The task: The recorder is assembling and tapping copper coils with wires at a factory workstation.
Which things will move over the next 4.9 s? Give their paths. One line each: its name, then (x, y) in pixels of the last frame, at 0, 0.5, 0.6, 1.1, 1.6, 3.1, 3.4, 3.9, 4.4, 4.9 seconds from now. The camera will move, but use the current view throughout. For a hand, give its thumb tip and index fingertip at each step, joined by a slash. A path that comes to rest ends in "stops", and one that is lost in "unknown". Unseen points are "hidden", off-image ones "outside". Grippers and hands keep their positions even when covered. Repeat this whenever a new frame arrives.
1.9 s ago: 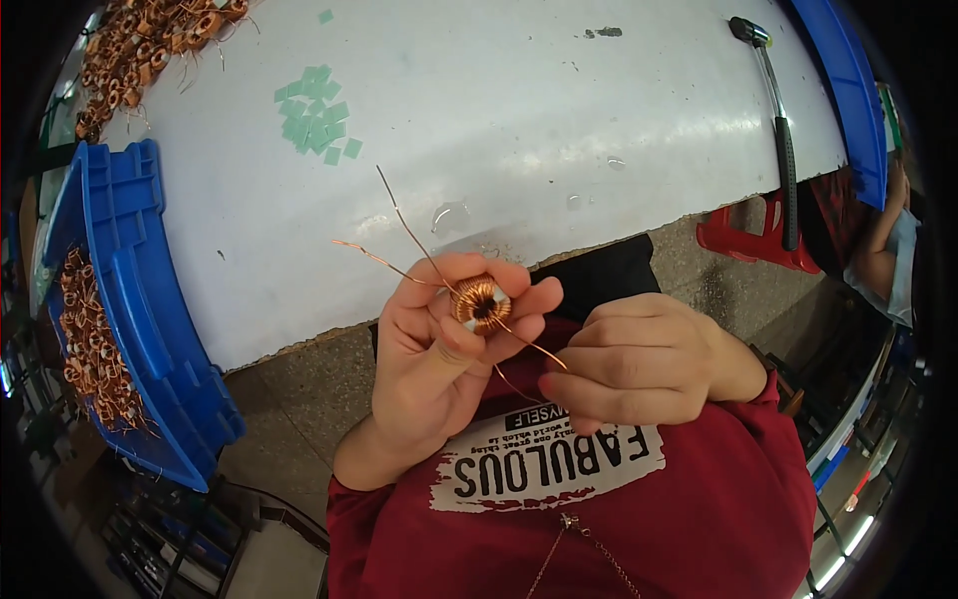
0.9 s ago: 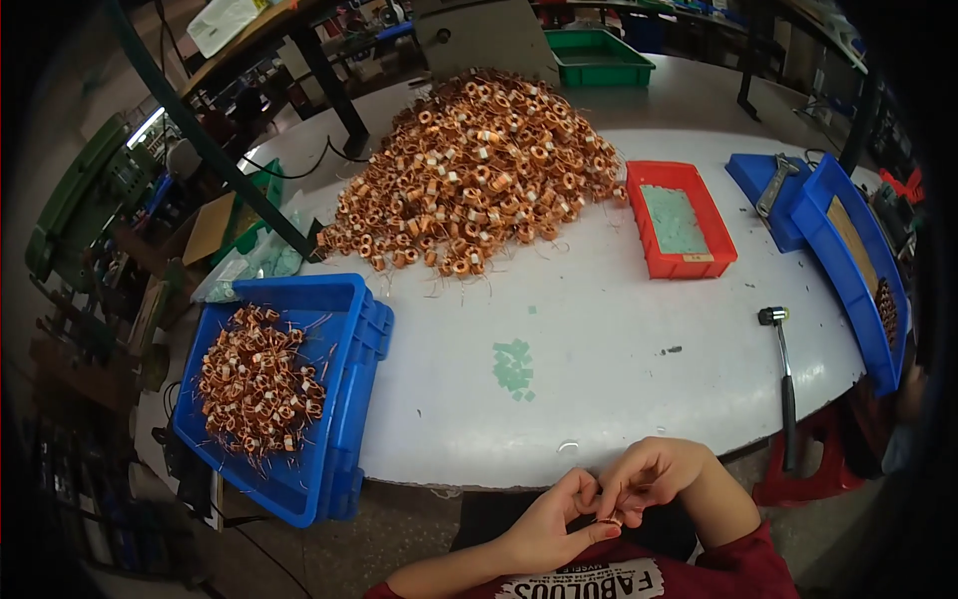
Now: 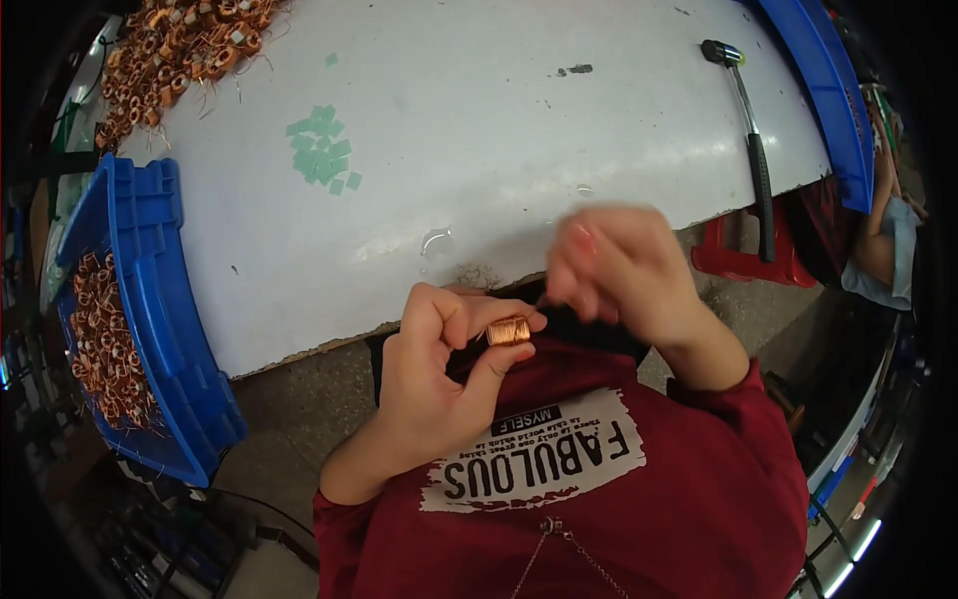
copper wire coil: (509, 331) (498, 320) (456, 295) (402, 268) (393, 279) (406, 341) (386, 325) (443, 313) (468, 319) (470, 317)
small green spacer: hidden hidden hidden hidden hidden hidden (348, 152) (478, 341) (462, 334) (466, 328)
left hand: (529, 354)/(472, 342) (521, 333)/(461, 317) (470, 308)/(426, 287) (394, 273)/(400, 232) (386, 293)/(369, 242) (410, 347)/(438, 332) (391, 327)/(419, 306) (439, 334)/(472, 296) (458, 345)/(486, 303) (455, 342)/(477, 301)
right hand: (546, 229)/(547, 286) (547, 243)/(526, 257) (550, 234)/(524, 224) (463, 363)/(446, 351) (484, 342)/(470, 335) (369, 136)/(359, 126) (380, 136)/(370, 131) (478, 359)/(481, 334) (478, 360)/(459, 337) (481, 363)/(461, 333)

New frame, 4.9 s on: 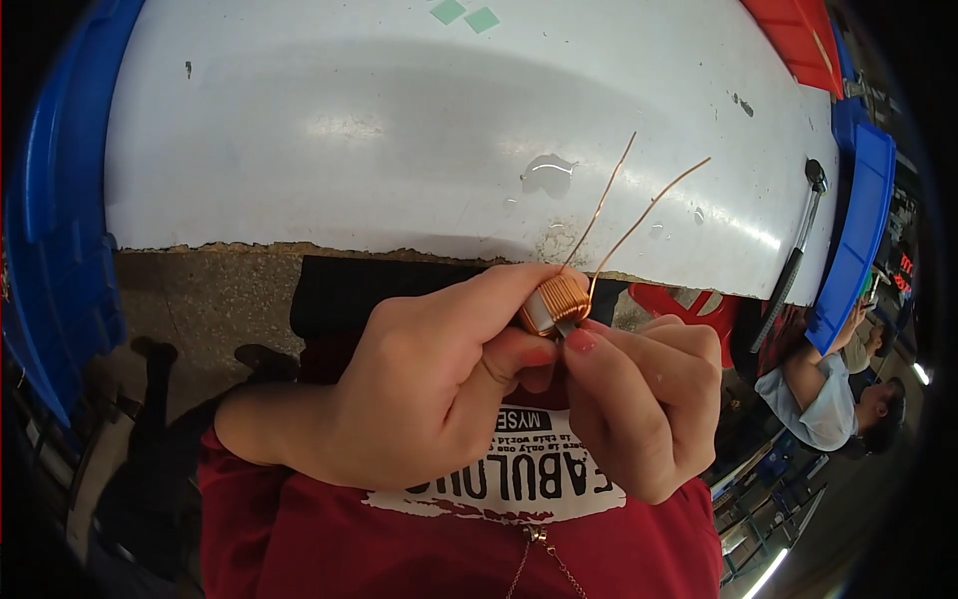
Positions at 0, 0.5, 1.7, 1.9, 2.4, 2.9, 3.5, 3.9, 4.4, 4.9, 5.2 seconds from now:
copper wire coil: (555, 304) (555, 300) (548, 273) (544, 273) (365, 173) (382, 176) (382, 174) (384, 148) (421, 165) (395, 162) (397, 188)
small green spacer: (566, 326) (564, 321) (565, 289) (565, 292) (521, 242) (407, 173) (410, 181) hidden hidden hidden hidden
small mallet with black handle: (796, 252) (796, 252) (796, 252) (796, 252) (796, 252) (796, 252) (796, 252) (796, 252) (796, 248) (783, 271) (583, 322)
left hand: (520, 329)/(571, 286) (511, 338)/(568, 290) (536, 311)/(576, 260) (530, 312)/(566, 259) (317, 214)/(318, 152) (401, 219)/(312, 182) (399, 217)/(327, 232) (417, 227)/(370, 222) (423, 201)/(423, 170) (413, 188)/(407, 162) (421, 194)/(314, 123)
right hand: (555, 375)/(573, 339) (553, 366)/(575, 323) (570, 301)/(601, 264) (564, 306)/(596, 274) (535, 265)/(532, 247) (439, 195)/(430, 185) (449, 198)/(439, 202) (425, 189)/(396, 184) (792, 240)/(812, 247) (784, 275)/(786, 254) (571, 367)/(550, 324)

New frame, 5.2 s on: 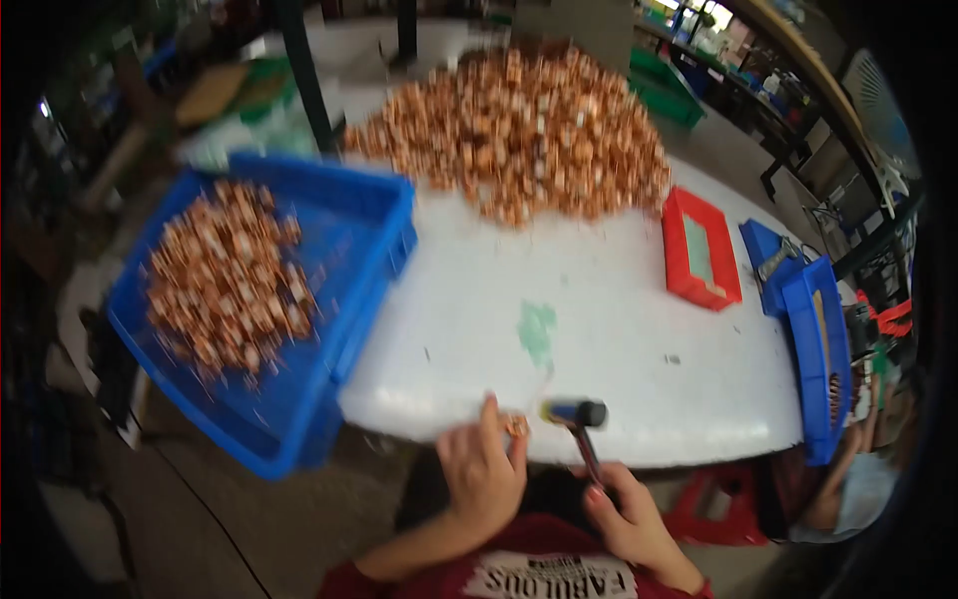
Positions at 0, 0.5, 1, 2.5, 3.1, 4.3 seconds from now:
small mallet with black handle: (597, 479) (588, 467) (591, 467) (620, 467) (594, 462) (703, 449)
left hand: (520, 431)/(490, 395) (520, 428)/(492, 388) (520, 430)/(492, 388) (519, 433)/(494, 393) (517, 429)/(500, 391) (204, 194)/(185, 216)
right hand: (594, 494)/(581, 478) (579, 474)/(584, 496) (580, 476)/(587, 494) (590, 482)/(602, 481) (593, 473)/(602, 478) (700, 451)/(692, 468)

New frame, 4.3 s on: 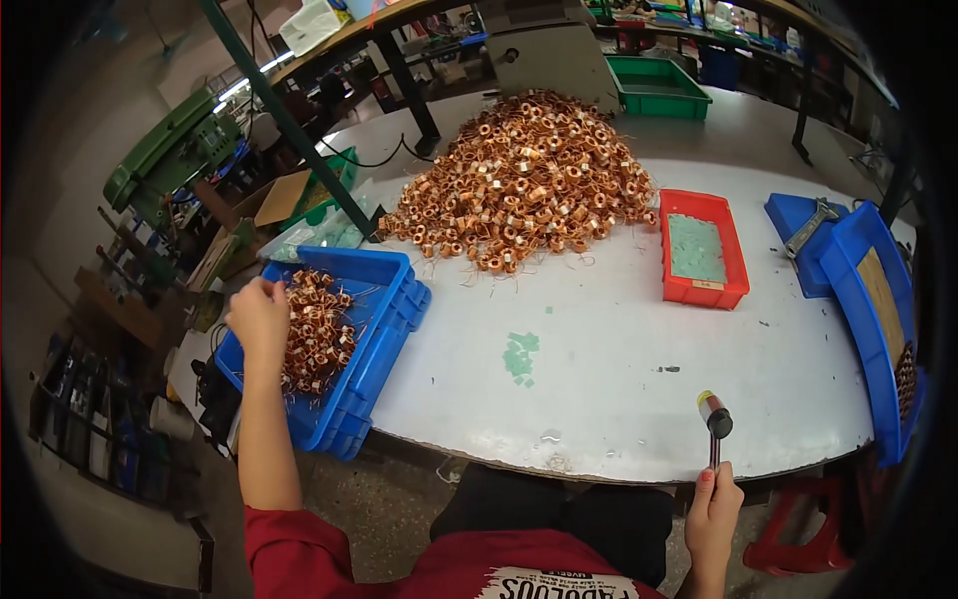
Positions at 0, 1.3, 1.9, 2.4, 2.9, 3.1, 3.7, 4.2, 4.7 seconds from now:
small mallet with black handle: (714, 470) (759, 441) (755, 439) (755, 440) (755, 442) (756, 438) (757, 439) (765, 436) (764, 432)
left hand: (278, 282)/(268, 296) (526, 153)/(536, 132) (487, 167)/(516, 137) (495, 110)/(496, 89) (487, 112)/(481, 102) (494, 111)/(491, 97) (510, 111)/(512, 101) (491, 78)/(482, 65) (500, 86)/(497, 72)
right hand: (709, 473)/(705, 493) (754, 421)/(757, 438) (751, 420)/(758, 436) unknown

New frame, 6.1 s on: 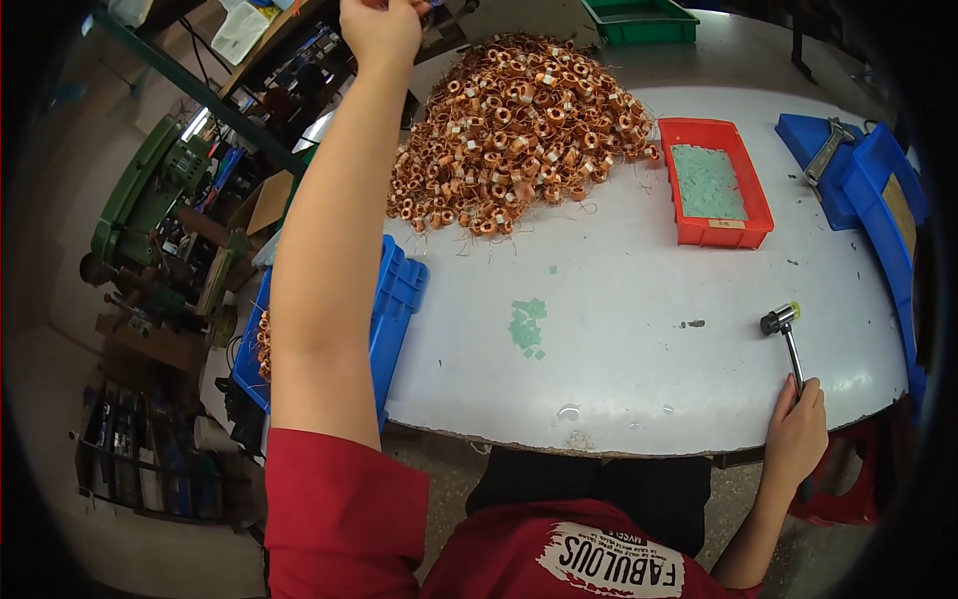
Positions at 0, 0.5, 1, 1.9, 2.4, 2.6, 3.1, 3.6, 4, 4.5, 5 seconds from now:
copper wire coil: hidden (564, 386) (620, 492) (594, 502) (586, 455) (579, 449) (579, 447) (590, 459) (592, 495) (590, 512) (590, 496)
left hand: outside (541, 384)/(570, 359) (610, 490)/(637, 475) (575, 499)/(602, 485) (570, 464)/(599, 437) (568, 464)/(595, 431) (566, 461)/(587, 426) (581, 466)/(600, 428) (597, 507)/(616, 454) (589, 533)/(595, 492) (583, 508)/(581, 476)
right hand: (798, 383)/(805, 398) (800, 372)/(818, 364) (644, 458)/(634, 453) (604, 430)/(608, 465) (631, 474)/(622, 469) (599, 496)/(602, 485) (646, 473)/(632, 481) (582, 517)/(586, 503) (623, 445)/(615, 454) (594, 463)/(606, 487) (617, 459)/(608, 488)

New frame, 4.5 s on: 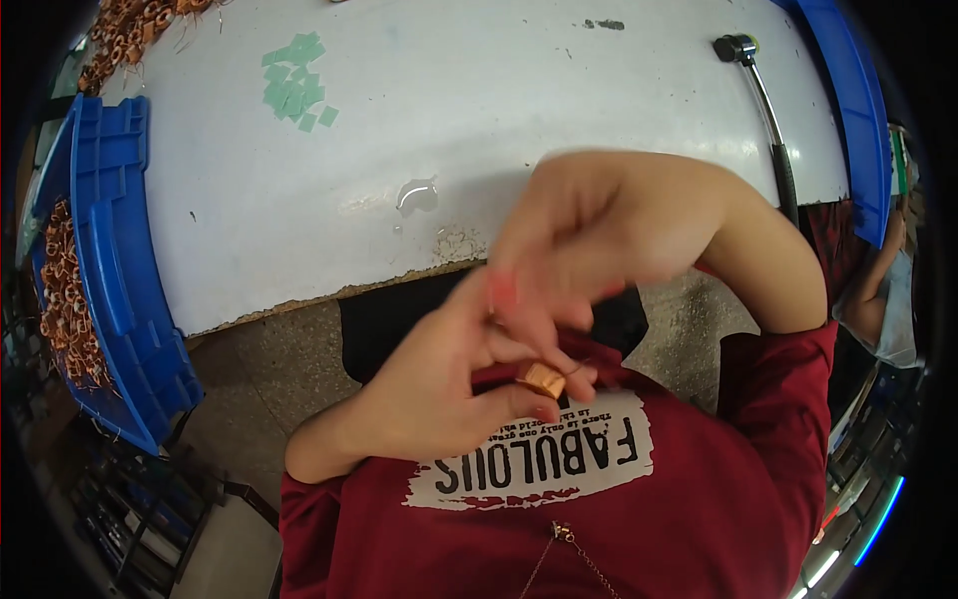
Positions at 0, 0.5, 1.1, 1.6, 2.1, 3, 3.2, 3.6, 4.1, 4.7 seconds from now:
copper wire coil: (542, 382) (517, 337) (366, 256) (371, 270) (437, 290) (433, 349) (365, 327) (379, 310) (405, 296) (453, 292)
small green spacer: hidden hidden hidden hidden hidden (358, 114) (358, 114) (371, 100) (482, 298) (472, 306)
left hand: (545, 403)/(528, 334) (510, 354)/(491, 311) (376, 277)/(408, 185) (357, 280)/(384, 205) (460, 306)/(397, 193) (445, 361)/(458, 357) (380, 344)/(407, 336) (375, 318)/(412, 303) (400, 320)/(454, 276) (441, 319)/(481, 284)
right hand: (520, 297)/(554, 332) (578, 285)/(562, 337) (483, 305)/(450, 258) (494, 297)/(471, 290) (529, 282)/(509, 266) outside/(731, 1) (403, 108)/(373, 97) (390, 98)/(358, 98) (488, 308)/(463, 296) (488, 316)/(452, 309)

